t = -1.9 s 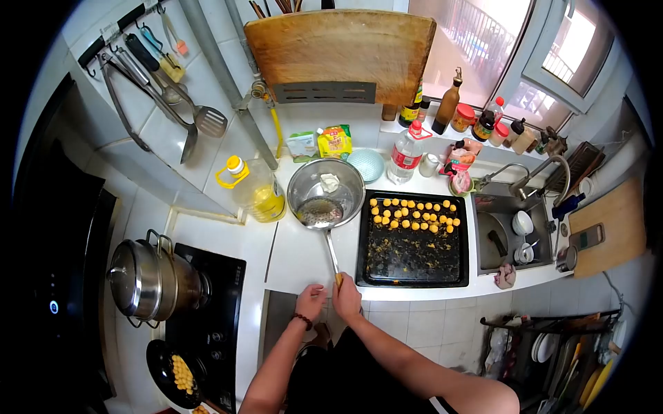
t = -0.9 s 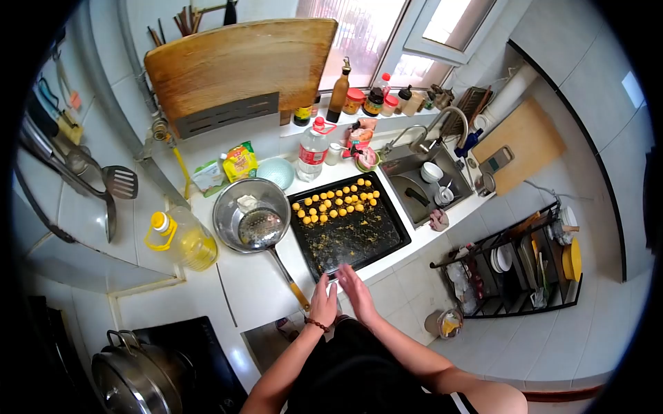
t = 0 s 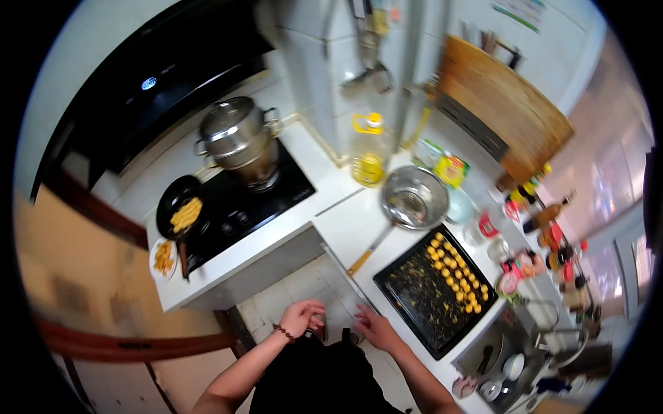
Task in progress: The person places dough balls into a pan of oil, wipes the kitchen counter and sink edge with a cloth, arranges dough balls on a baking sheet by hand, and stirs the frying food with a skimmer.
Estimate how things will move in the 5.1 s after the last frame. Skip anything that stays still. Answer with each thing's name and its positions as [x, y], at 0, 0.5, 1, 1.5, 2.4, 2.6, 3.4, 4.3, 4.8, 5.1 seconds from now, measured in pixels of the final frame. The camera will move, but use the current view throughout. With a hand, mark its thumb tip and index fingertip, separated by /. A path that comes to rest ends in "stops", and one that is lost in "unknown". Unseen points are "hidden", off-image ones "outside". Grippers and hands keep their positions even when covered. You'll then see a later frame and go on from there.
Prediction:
black baking tray: [435, 291] [435, 291] [435, 291] [435, 291] [435, 291] [435, 291] [435, 291] [440, 291] [431, 302] [438, 308]
left hand: [316, 307]/[323, 308] [247, 348]/[250, 348] [207, 341]/[210, 339] [187, 289]/[192, 289] [191, 269]/[195, 268] [187, 272]/[195, 272] [309, 272]/[328, 283] [400, 268]/[397, 256] [391, 265]/[388, 267] [400, 268]/[399, 270]
right hand: [358, 323]/[360, 308] [290, 331]/[290, 323] [271, 332]/[279, 321] [223, 283]/[227, 278] [187, 260]/[190, 260] [196, 261]/[201, 259] [303, 294]/[322, 282] [443, 350]/[448, 353] [465, 340]/[465, 343] [468, 350]/[466, 353]

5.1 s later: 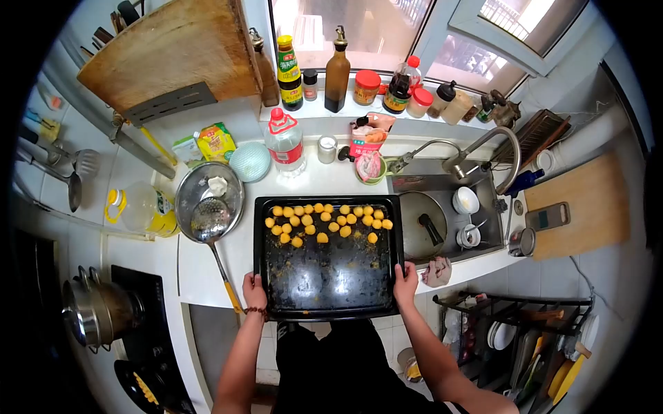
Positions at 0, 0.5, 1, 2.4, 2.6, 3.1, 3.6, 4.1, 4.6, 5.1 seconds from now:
black baking tray: [328, 256] [328, 244] [329, 255] [322, 240] [322, 238] [320, 232] [319, 237] [315, 251] stops
yellow dough ball: hidden hidden [327, 229] [327, 229] [327, 229] [327, 229] [327, 229] [327, 229] [327, 229] [320, 268]
left hand: [258, 269]/[260, 270] [256, 263]/[258, 264] [258, 269]/[260, 272] [256, 262]/[258, 263] [255, 262]/[257, 262] [252, 255]/[255, 255] [257, 257]/[258, 258] [253, 269]/[252, 269] [271, 248]/[264, 235] [286, 267]/[281, 253]
right hand: [397, 259]/[399, 260] [400, 253]/[403, 253] [399, 257]/[401, 257] [391, 242]/[395, 241] [390, 244]/[393, 244] [386, 238]/[390, 238] [382, 237]/[386, 237] [377, 252]/[381, 252] [353, 238]/[358, 223] [325, 271]/[322, 251]

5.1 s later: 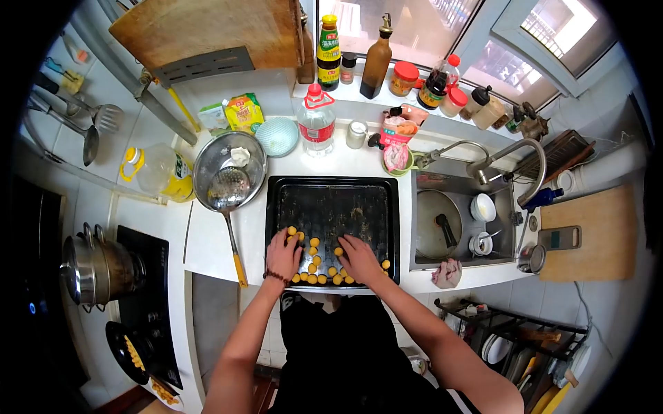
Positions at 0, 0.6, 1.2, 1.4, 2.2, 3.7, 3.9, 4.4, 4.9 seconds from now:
metal skimmer with yellow handle: [228, 197] [228, 197] [228, 197] [228, 197] [238, 194] [118, 350] [115, 345] [117, 329] [119, 327]
yellow dough ball: [339, 250] [324, 252] hidden hidden hidden hidden hidden hidden hidden
left hand: [300, 246]/[297, 232] [298, 269]/[295, 253] [311, 249]/[330, 247] [317, 251]/[319, 233] [232, 262]/[235, 260] [198, 402]/[201, 399] [189, 407]/[191, 404] [169, 398]/[172, 394] [161, 379]/[164, 375]
right hand: [340, 255]/[339, 235] [357, 268]/[358, 248] [321, 277]/[319, 253] [328, 232]/[313, 230] [229, 268]/[236, 258] [153, 388]/[152, 383] [140, 378]/[142, 376] [133, 353]/[134, 347] [133, 351]/[134, 347]

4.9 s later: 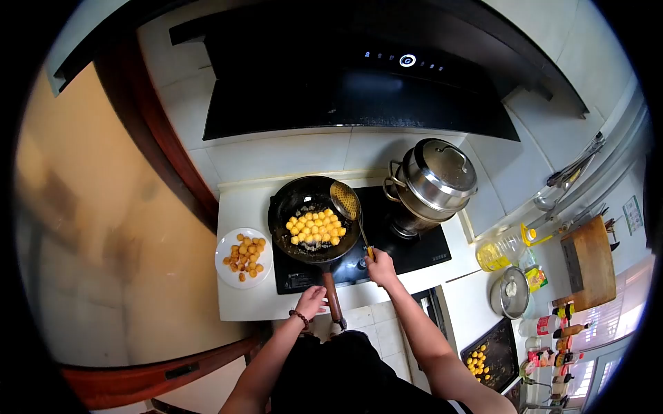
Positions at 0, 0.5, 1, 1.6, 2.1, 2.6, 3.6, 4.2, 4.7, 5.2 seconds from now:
metal skimmer with yellow handle: [348, 207] [343, 208] [329, 210] [331, 197] [320, 197] [339, 196] [306, 194] [314, 208] [329, 196] [314, 239]
right hand: [367, 253]/[370, 253] [358, 257]/[360, 260] [344, 254]/[344, 257] [355, 241]/[354, 243] [363, 239]/[357, 237] [369, 237]/[369, 239] [363, 221]/[357, 209] [376, 213]/[367, 206] [389, 227]/[385, 215] [376, 270]/[378, 272]

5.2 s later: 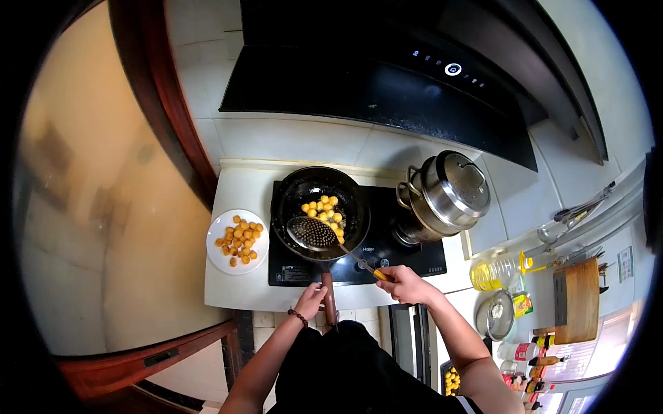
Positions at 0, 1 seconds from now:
metal skimmer with yellow handle: [317, 237] [324, 192]
right hand: [377, 281]/[379, 283] [365, 244]/[368, 238]

